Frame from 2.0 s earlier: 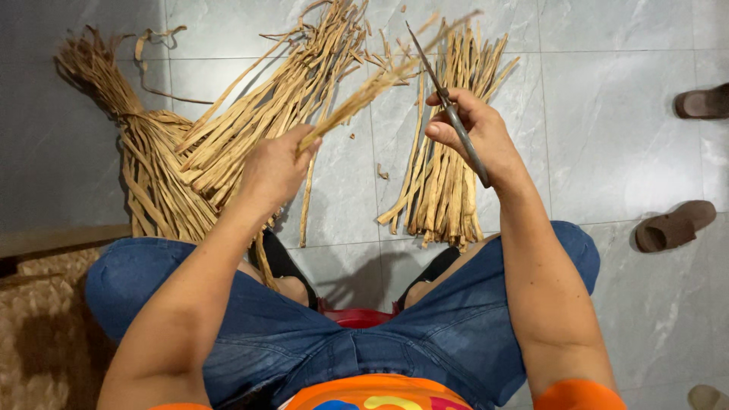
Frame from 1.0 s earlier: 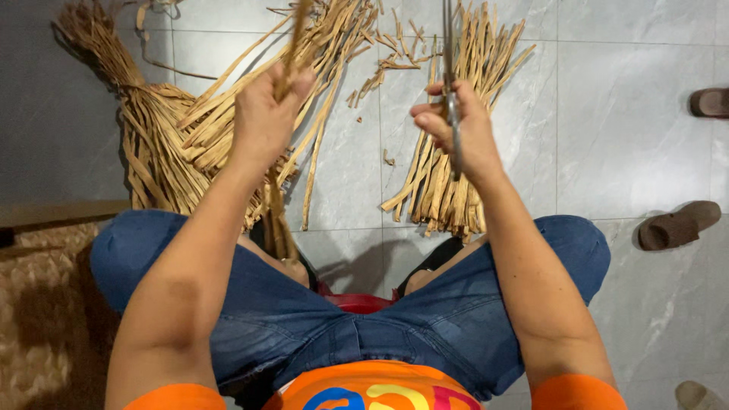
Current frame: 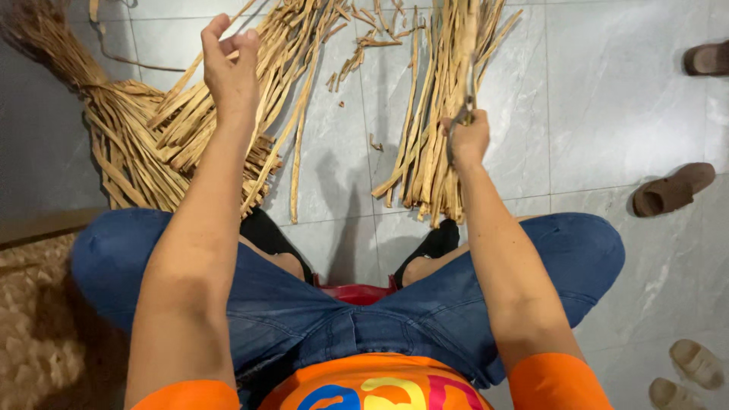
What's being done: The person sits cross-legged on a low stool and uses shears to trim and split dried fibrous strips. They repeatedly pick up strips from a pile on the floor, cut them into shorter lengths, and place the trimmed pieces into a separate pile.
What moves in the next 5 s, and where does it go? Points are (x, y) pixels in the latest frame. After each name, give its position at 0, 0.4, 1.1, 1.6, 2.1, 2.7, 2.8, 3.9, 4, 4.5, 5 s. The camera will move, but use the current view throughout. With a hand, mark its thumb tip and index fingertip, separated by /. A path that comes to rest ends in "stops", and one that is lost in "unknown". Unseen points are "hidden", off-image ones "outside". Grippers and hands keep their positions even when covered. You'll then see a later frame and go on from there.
metal shears: (469, 102) (479, 96) (512, 91) (441, 117) (377, 148) (350, 209) (354, 224) (430, 91) (425, 88) (412, 103) (417, 95)
pair of dried fiber strips: (302, 120) (302, 120) (333, 109) (355, 67) (328, 74) (214, 67) (187, 78) (265, 150) (267, 157) (273, 157) (282, 154)
left hand: (252, 39)/(227, 25) (280, 133)/(273, 130) (329, 166)/(327, 166) (368, 85)/(372, 73) (350, 85)/(346, 65) outside outside (315, 112)/(328, 125) (322, 125)/(332, 137) (324, 122)/(334, 136) (343, 127)/(338, 137)
right hand: (444, 121)/(461, 121) (459, 100)/(469, 102) (487, 106)/(489, 103) (423, 129)/(427, 124) (364, 176)/(373, 161) (350, 229)/(352, 220) (354, 243)/(353, 229) (416, 121)/(417, 101) (410, 119)/(412, 104) (398, 134)/(404, 113) (399, 124)/(404, 112)

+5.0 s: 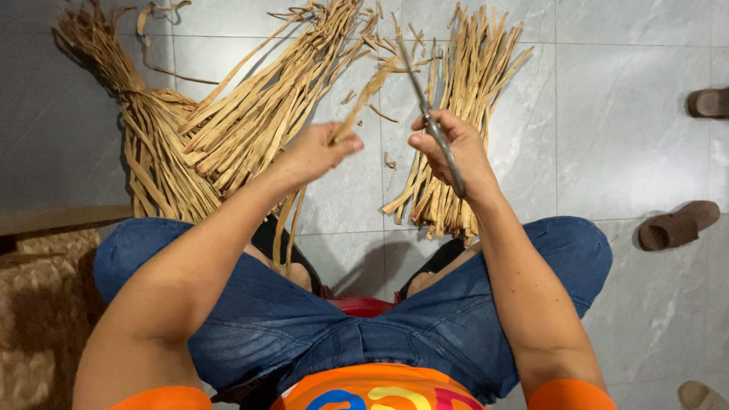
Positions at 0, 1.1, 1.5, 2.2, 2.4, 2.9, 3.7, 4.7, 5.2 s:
metal shears: (427, 114) (469, 125) (509, 108) (526, 85) (520, 87) (517, 89) (503, 89) (434, 123) (389, 147)
pair of dried fiber strips: (313, 154) (463, 103) (444, 119) (444, 119) hidden hidden hidden hidden hidden
small bunch of dried fiber strips: hidden hidden hidden (291, 123) (296, 124) (298, 122) (312, 104) (344, 109) (371, 133)
left hand: (360, 141)/(355, 150) (292, 46)/(283, 29) (271, 85)/(260, 76) (277, 161)/(261, 137) (278, 144)/(266, 140) (287, 147)/(284, 145) (313, 153)/(309, 159) (369, 128)/(376, 124) (404, 198)/(406, 201)
right hand: (411, 139)/(415, 129) (451, 136)/(463, 128) (491, 112)/(504, 114) (502, 108)/(517, 89) (498, 107)/(509, 89) (494, 109)/(507, 91) (480, 107)/(493, 91) (412, 139)/(416, 128) (373, 172)/(388, 151)

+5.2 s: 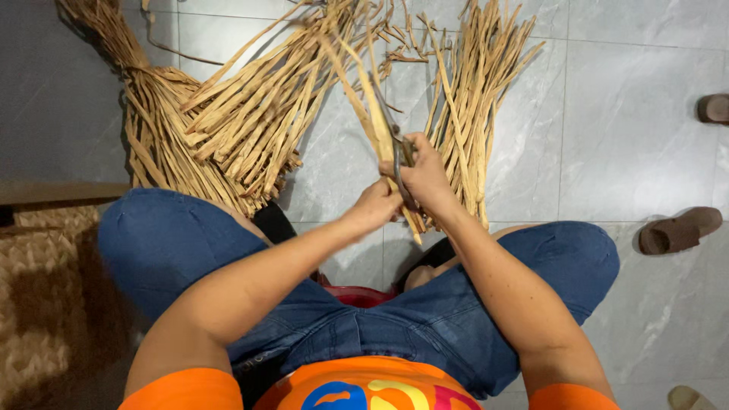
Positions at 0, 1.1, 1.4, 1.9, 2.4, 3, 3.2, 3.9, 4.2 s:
metal shears: (396, 139) (413, 126) (405, 125) (408, 127) (408, 126) (404, 124) (434, 110) (490, 70) (491, 66)
small bunch of dried fiber strips: (378, 123) (287, 101) (303, 106) (314, 120) (326, 131) (320, 129) (319, 129) (326, 161) (327, 158)
left hand: (409, 192)/(410, 195) (306, 55)/(314, 60) (322, 66)/(340, 77) (340, 96)/(349, 96) (344, 102)/(350, 115) (334, 104)/(338, 118) (335, 112)/(342, 120) (353, 155)/(356, 158) (347, 155)/(351, 158)
right hand: (379, 164)/(395, 143) (394, 164)/(407, 125) (391, 163)/(404, 122) (393, 161)/(403, 128) (391, 160)/(403, 134) (389, 159)/(402, 136) (413, 136)/(421, 117) (470, 84)/(468, 80) (469, 81)/(468, 77)

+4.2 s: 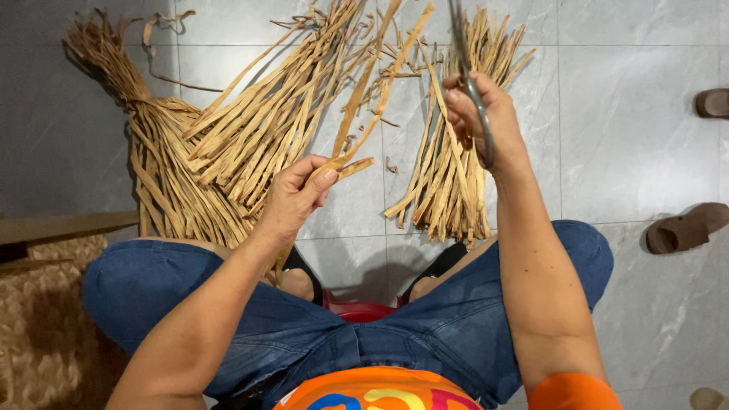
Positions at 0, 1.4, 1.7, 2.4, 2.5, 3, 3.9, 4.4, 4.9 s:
metal shears: (467, 77) (371, 159) (473, 135) (533, 81) (542, 87) (523, 74) (531, 73) (510, 82) (411, 137)
small bunch of dried fiber strips: (316, 177) (349, 131) (473, 107) hidden hidden hidden hidden hidden hidden
bunch of wide dried fiber strips: hidden hidden hidden hidden hidden (288, 115) (288, 76) (293, 76) (317, 80)
left hand: (333, 172)/(338, 175) (327, 84)/(308, 72) outside/(456, 401) (530, 330)/(558, 328) (466, 191)/(481, 176) (300, 160)/(278, 139) (280, 122)/(277, 119) (296, 102)/(314, 100) (325, 84)/(333, 71)
right hand: (446, 94)/(446, 89) (361, 176)/(366, 154) (461, 141)/(471, 138) (501, 110)/(526, 103) (505, 99)/(525, 95) (493, 92)/(506, 87) (498, 91)/(510, 83) (478, 99)/(488, 90) (389, 171)/(399, 147)

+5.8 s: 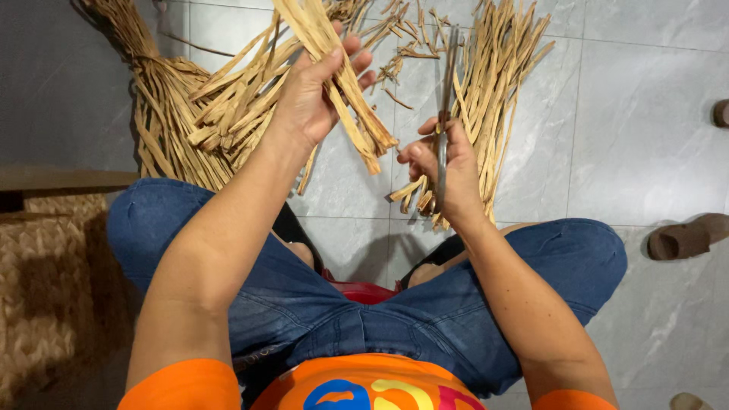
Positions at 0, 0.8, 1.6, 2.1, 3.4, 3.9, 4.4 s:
metal shears: (443, 123) (444, 123) (452, 119) (414, 147) (422, 139) (438, 136) (383, 160)
bunch of wide dried fiber strips: (322, 48) (328, 64) (315, 63) (289, 55) (314, 69) (316, 71) (346, 90)
left hand: (338, 50)/(339, 28) (350, 74)/(351, 65) (337, 64)/(332, 59) (306, 45)/(306, 43) (339, 71)/(338, 69) (350, 88)/(347, 84) (371, 114)/(375, 116)
right hand: (412, 145)/(423, 131) (418, 138)/(431, 133) (421, 143)/(438, 128) (391, 184)/(409, 148) (406, 164)/(418, 149) (411, 152)/(422, 140) (371, 181)/(386, 166)

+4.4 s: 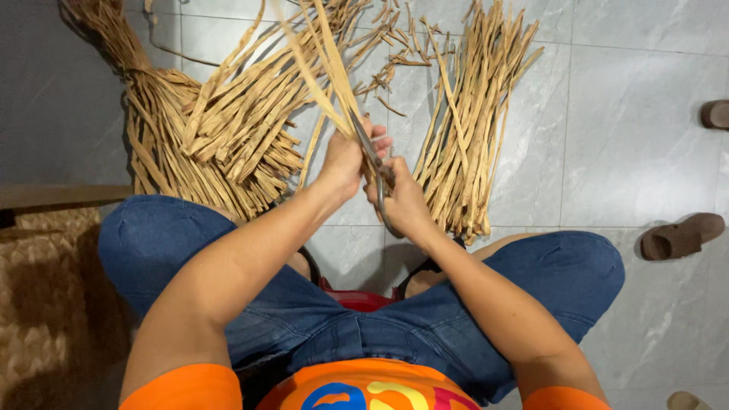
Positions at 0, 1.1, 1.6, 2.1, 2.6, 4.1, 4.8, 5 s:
metal shears: (377, 166) (461, 79) (420, 97) (471, 91) (470, 93) (457, 106) (445, 118) (439, 120)
bunch of wide dried fiber strips: (339, 97) (350, 139) (336, 133) (304, 125) (312, 141) (313, 158) (299, 157) (300, 157)
left hand: (365, 120)/(369, 122) (373, 121)/(390, 128) (364, 117)/(372, 125) (336, 106)/(348, 89) (347, 129)/(357, 131) (358, 138)/(348, 150) (349, 133)/(345, 120) (351, 142)/(349, 122)
right hand: (366, 187)/(380, 172) (422, 96)/(441, 83) (401, 109)/(408, 101) (444, 122)/(457, 83) (450, 115)/(450, 103) (435, 127)/(440, 115) (427, 155)/(458, 115) (420, 159)/(451, 120)

